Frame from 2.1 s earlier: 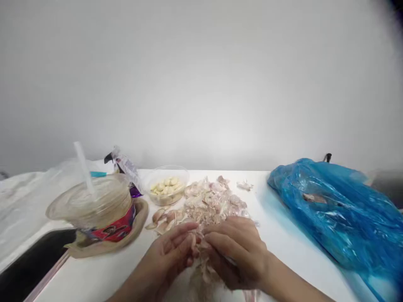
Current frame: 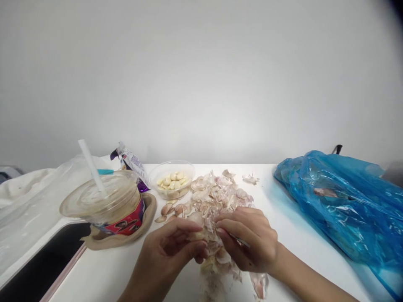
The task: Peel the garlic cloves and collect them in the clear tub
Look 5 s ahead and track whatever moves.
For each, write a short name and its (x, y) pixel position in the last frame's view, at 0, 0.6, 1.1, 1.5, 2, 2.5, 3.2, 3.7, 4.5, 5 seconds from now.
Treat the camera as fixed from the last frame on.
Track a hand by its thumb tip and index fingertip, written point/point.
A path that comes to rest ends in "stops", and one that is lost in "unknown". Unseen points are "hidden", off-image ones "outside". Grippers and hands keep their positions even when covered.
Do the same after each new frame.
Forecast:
garlic clove: (196, 237) (186, 223) (193, 227) (186, 221) (197, 225) stops
thin metal peeling blade: (239, 241) (241, 238) (241, 235) (239, 229) (228, 226) (227, 226) (225, 233) (227, 227) (230, 240) (232, 262)
left hand: (207, 242)/(200, 234) (195, 218)/(208, 218) (196, 222)/(202, 217) (194, 218)/(202, 225) (197, 221)/(202, 218) (198, 224)/(201, 219) stops
right hand: (221, 234)/(217, 234) (224, 233)/(218, 233) (223, 232)/(218, 232) (228, 228)/(221, 229) (222, 230)/(214, 228) (219, 232)/(212, 229) (220, 239)/(211, 234) (222, 232)/(213, 227) (218, 242)/(208, 235) (214, 256)/(204, 253)

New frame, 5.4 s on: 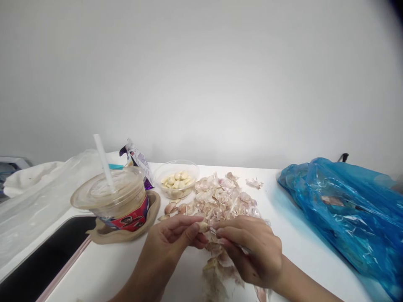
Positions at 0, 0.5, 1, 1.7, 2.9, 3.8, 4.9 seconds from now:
thin metal peeling blade: (238, 246) (236, 234) (235, 242) (234, 244) stops
left hand: (203, 225)/(206, 221) (202, 226)/(204, 222) (202, 226)/(204, 221) (207, 226)/(208, 225) (207, 225)/(209, 228) stops

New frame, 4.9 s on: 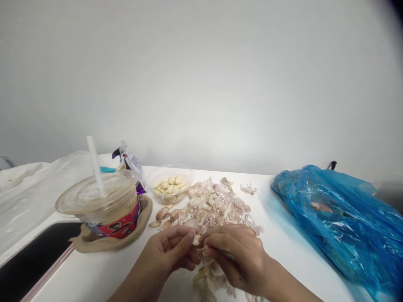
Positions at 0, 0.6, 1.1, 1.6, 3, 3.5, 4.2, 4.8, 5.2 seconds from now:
thin metal peeling blade: (224, 253) (222, 254) (221, 254) (221, 256) (226, 251) (231, 236) (229, 239) (232, 249) (233, 254)
left hand: (199, 232)/(201, 237) (200, 233)/(204, 240) (202, 234)/(205, 241) (204, 235)/(206, 246) (203, 240)/(203, 239) (201, 237)/(201, 231) (201, 234)/(200, 230) (202, 238)/(200, 231) (204, 237)/(202, 233)
right hand: (210, 255)/(204, 249) (209, 256)/(203, 251) (210, 256)/(204, 254) (208, 259)/(204, 258) (216, 252)/(206, 249) (224, 239)/(215, 234) (221, 244)/(212, 238) (216, 249)/(207, 243) (219, 252)/(206, 245)

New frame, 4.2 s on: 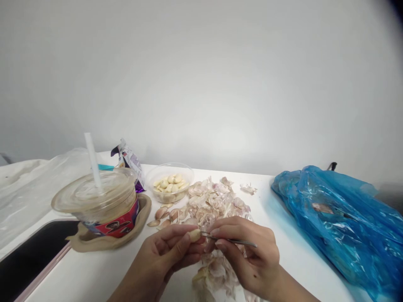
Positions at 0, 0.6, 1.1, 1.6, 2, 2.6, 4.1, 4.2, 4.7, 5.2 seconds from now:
garlic clove: (195, 236) (194, 236) (195, 236) (195, 237) (195, 239) (190, 225) (193, 231) (193, 230) (196, 230) (199, 235)
thin metal peeling blade: (229, 240) (232, 250) (233, 255) (234, 258) (234, 254) (233, 248) (228, 251) (228, 252) (227, 247) (222, 257)
left hand: (200, 234)/(200, 230) (201, 239)/(199, 232) (204, 238)/(202, 233) (202, 236)/(199, 234) (202, 239)/(198, 237) (193, 225)/(192, 224) (196, 229)/(198, 226) (196, 230)/(198, 228) (197, 231)/(198, 229) (199, 234)/(199, 233)
right hand: (221, 244)/(212, 239) (216, 250)/(207, 244) (219, 253)/(206, 246) (220, 256)/(206, 249) (220, 252)/(206, 248) (221, 250)/(209, 246) (217, 248)/(203, 246) (217, 249)/(202, 248) (218, 245)/(205, 240) (210, 252)/(201, 246)

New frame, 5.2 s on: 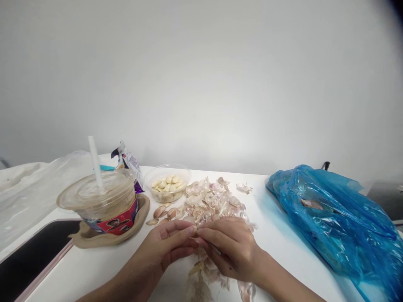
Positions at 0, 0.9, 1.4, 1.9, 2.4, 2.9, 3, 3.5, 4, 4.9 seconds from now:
garlic clove: (195, 230) (191, 226) (178, 222) (187, 222) (190, 223) (191, 223) (193, 224) (192, 223) (193, 226) (187, 219)
thin metal peeling blade: (215, 248) (220, 235) (222, 227) (224, 219) (218, 219) (220, 222) (219, 223) (217, 223) (218, 216) (217, 215)
left hand: (195, 229)/(195, 229) (192, 231)/(198, 218) (190, 219)/(185, 218) (187, 218)/(193, 209) (193, 225)/(200, 214) (192, 223)/(199, 214) (193, 224)/(201, 215) (193, 226)/(199, 216) (199, 227)/(201, 216) (192, 220)/(191, 213)
right hand: (204, 244)/(195, 239) (213, 234)/(203, 228) (214, 229)/(205, 225) (219, 221)/(212, 219) (213, 222)/(205, 220) (213, 227)/(205, 220) (212, 227)/(204, 220) (211, 226)/(202, 222) (215, 219)/(205, 223) (214, 217)/(202, 219)

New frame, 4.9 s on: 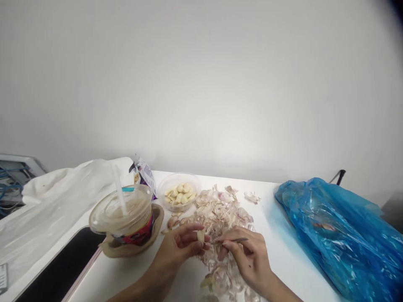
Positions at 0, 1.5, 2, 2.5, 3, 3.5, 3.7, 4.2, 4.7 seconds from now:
garlic clove: (201, 237) (204, 242) (207, 246) (205, 245) (205, 248) (206, 249) (206, 248) (204, 244) (198, 236)
thin metal peeling blade: (230, 241) (232, 239) (229, 241) (231, 240) (228, 246) (228, 238) (229, 235) stops
left hand: (206, 240)/(204, 230) (208, 252)/(203, 237) (209, 256)/(206, 238) (209, 256)/(207, 239) (208, 258)/(209, 252) (209, 258)/(211, 255) (211, 257)/(212, 252) (209, 252)/(211, 247) (203, 241)/(198, 237)
right hand: (227, 242)/(217, 244) (227, 240)/(219, 238) (227, 242)/(220, 241) (227, 243)/(220, 241) (223, 247)/(216, 245) (226, 238)/(218, 241) (228, 232)/(220, 236) stops

